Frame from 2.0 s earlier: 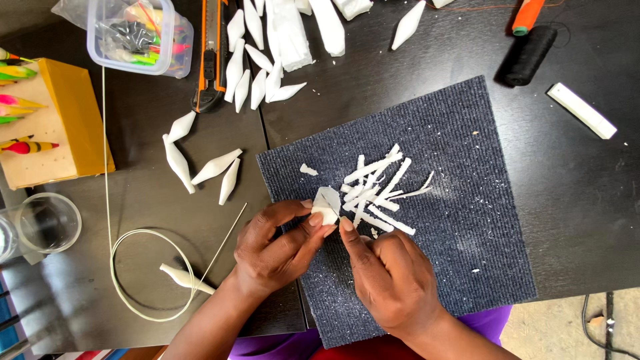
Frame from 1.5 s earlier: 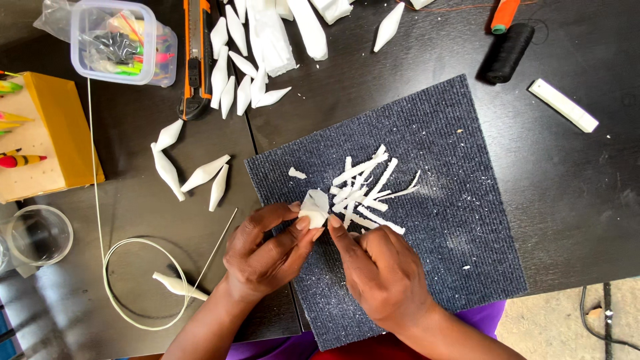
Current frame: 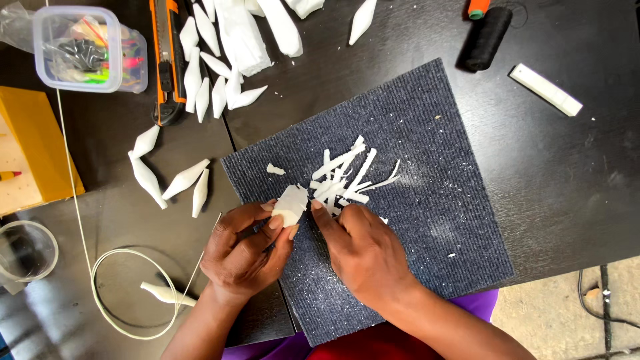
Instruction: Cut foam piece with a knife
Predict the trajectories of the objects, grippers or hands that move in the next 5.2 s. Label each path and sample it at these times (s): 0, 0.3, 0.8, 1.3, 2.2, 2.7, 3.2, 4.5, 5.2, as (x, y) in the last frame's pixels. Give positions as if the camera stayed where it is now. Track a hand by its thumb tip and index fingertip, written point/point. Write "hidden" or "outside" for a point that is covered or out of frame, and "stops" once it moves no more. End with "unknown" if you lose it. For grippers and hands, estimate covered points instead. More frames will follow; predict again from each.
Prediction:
white foam piece: (290, 205) (288, 203) (284, 198) (274, 190) (257, 192) (260, 205) (251, 203) (255, 203) (260, 201)
thin knife blade: (308, 198) (308, 199) (303, 191) (292, 179) (330, 196) (294, 209) (278, 212) (272, 205) (272, 189)
left hand: (290, 228)/(276, 225) (288, 226)/(273, 221) (289, 214)/(272, 210) (275, 199)/(259, 199) (247, 207)/(233, 191) (263, 225)/(247, 211) (257, 218)/(239, 212) (257, 218)/(243, 216) (260, 216)/(250, 209)
right hand: (336, 228)/(315, 205) (333, 228)/(317, 209) (324, 218)/(309, 196) (316, 209)/(301, 191) (351, 219)/(345, 201) (317, 233)/(315, 210) (297, 228)/(291, 222) (296, 225)/(280, 208) (307, 211)/(282, 199)

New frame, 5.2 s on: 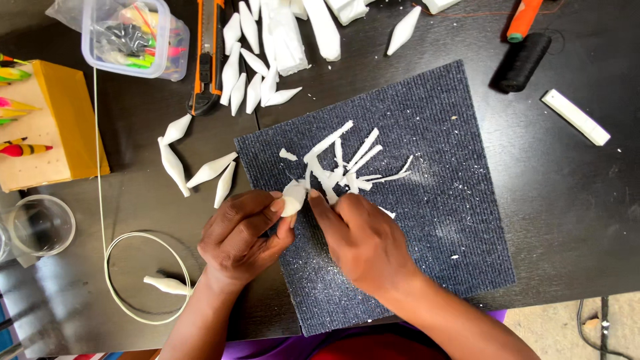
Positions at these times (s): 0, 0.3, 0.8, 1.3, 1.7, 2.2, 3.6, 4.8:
white foam piece: (292, 198) (290, 197) (290, 196) (292, 195) (292, 195) (288, 195) (277, 193) (280, 188)
thin knife blade: (303, 188) (320, 204) (302, 187) (312, 191) (320, 195) (317, 209) (297, 204) (299, 187)
left hand: (290, 213)/(282, 205) (286, 211)/(274, 208) (287, 211)/(276, 203) (289, 211)/(278, 205) (285, 210)/(274, 205) (286, 211)/(274, 201) (277, 206)/(269, 202) (279, 199)/(268, 206)
right hand: (335, 213)/(312, 199) (337, 232)/(327, 207) (334, 217)/(313, 200) (342, 220)/(323, 205) (345, 221)/(327, 198) (331, 234)/(331, 215) (311, 226)/(304, 213) (316, 212)/(306, 194)

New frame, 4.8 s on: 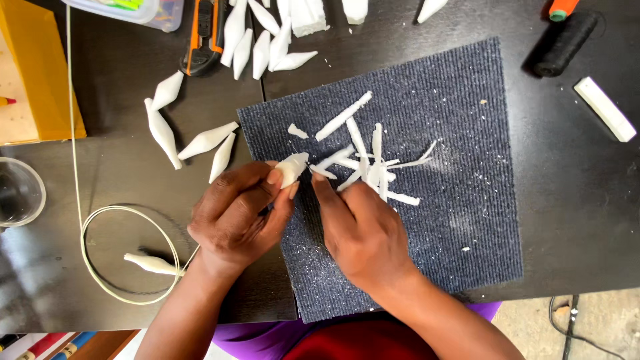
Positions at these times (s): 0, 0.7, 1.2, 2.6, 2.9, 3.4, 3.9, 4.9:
white foam piece: (291, 169) (292, 169) (289, 178) (264, 218) (265, 214) (284, 193) (292, 184) (295, 179)
thin knife blade: (310, 169) (315, 166) (340, 207) (350, 212) (352, 210) (333, 193) (315, 189) (307, 207)
left hand: (289, 182)/(276, 189) (288, 183)/(280, 182) (274, 188)/(274, 174) (266, 227)/(268, 213) (266, 222)/(263, 202) (282, 206)/(276, 198) (277, 209)/(280, 195) (295, 205)/(285, 208)
right hand: (327, 198)/(318, 177) (335, 190)/(319, 178) (355, 232)/(362, 204) (363, 250)/(350, 207) (369, 247)/(357, 202) (343, 237)/(343, 189) (335, 212)/(330, 194) (330, 242)/(323, 214)

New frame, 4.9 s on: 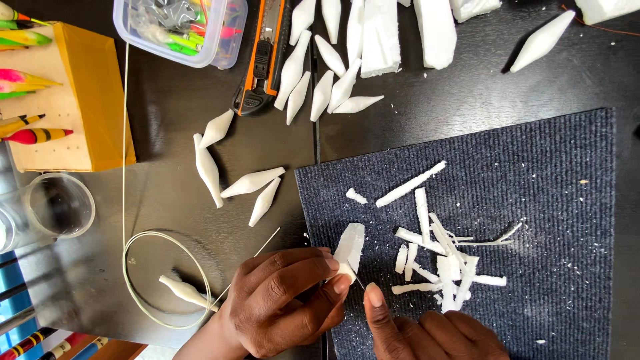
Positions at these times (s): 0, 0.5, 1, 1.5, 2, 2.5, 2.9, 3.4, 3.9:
thin knife blade: (357, 277) (354, 266) (362, 272) (360, 281) (358, 277) (346, 261) (349, 254) (353, 250) (363, 261)
right hand: (381, 327)/(375, 289) (387, 316)/(371, 274) (396, 299)/(380, 277) (380, 314)/(374, 294) (378, 323)/(372, 286) (380, 300)/(364, 280) (369, 289)/(367, 280) (374, 293)/(369, 269) (375, 284)/(395, 286)

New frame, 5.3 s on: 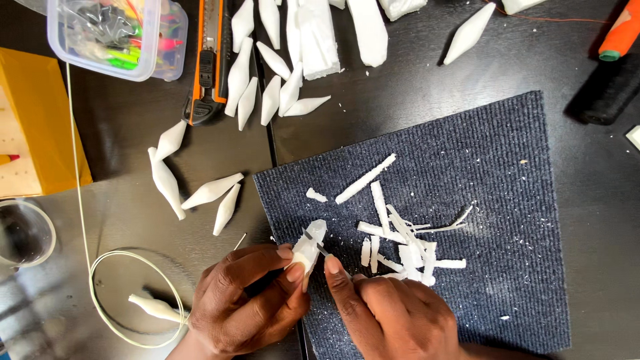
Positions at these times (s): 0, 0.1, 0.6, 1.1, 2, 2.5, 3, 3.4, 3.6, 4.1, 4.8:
thin knife blade: (316, 244) (315, 241) (314, 238) (320, 238) (324, 241) (330, 239) (328, 229) (336, 238) (335, 243) (312, 264) (303, 264)
left hand: (299, 276)/(296, 272) (299, 277)/(295, 273) (298, 275)/(297, 275) (302, 279)/(298, 274) (299, 278)/(297, 275) (298, 277)/(297, 275) (294, 273)/(296, 274) (288, 271)/(286, 272) (285, 264)/(285, 264) (300, 268)/(289, 267) (304, 287)/(296, 283)
right hand: (362, 274)/(331, 261) (352, 273)/(326, 255) (340, 270)/(322, 250) (357, 276)/(329, 250) (363, 281)/(333, 255) (368, 284)/(337, 251) (362, 270)/(337, 243) (367, 279)/(348, 251) (368, 279)/(351, 260) (351, 295)/(335, 289) (342, 290)/(317, 281)

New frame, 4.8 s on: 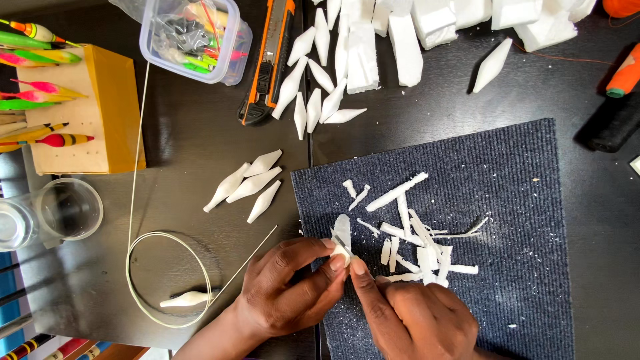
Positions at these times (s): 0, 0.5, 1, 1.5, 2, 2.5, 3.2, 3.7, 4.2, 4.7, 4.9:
thin knife blade: (343, 247) (343, 245) (348, 243) (347, 234) (348, 228) (346, 224) (351, 242) (349, 245) (353, 244) (354, 242) (349, 230)
left hand: (340, 269)/(336, 262) (336, 264)/(333, 259) (334, 257)/(333, 254) (336, 261)/(336, 259) (333, 258)/(334, 255) (332, 257)/(331, 253) (326, 262)/(329, 258) (337, 267)/(334, 263) (333, 267)/(334, 262) stops
right hand: (376, 272)/(355, 261) (376, 273)/(359, 263) (383, 273)/(359, 259) (382, 273)/(359, 250) (380, 260)/(357, 240) (378, 261)/(355, 240) (388, 273)/(364, 256) (379, 274)/(362, 258) (395, 281)/(364, 261) (387, 275)/(365, 256) (376, 267)/(358, 242)

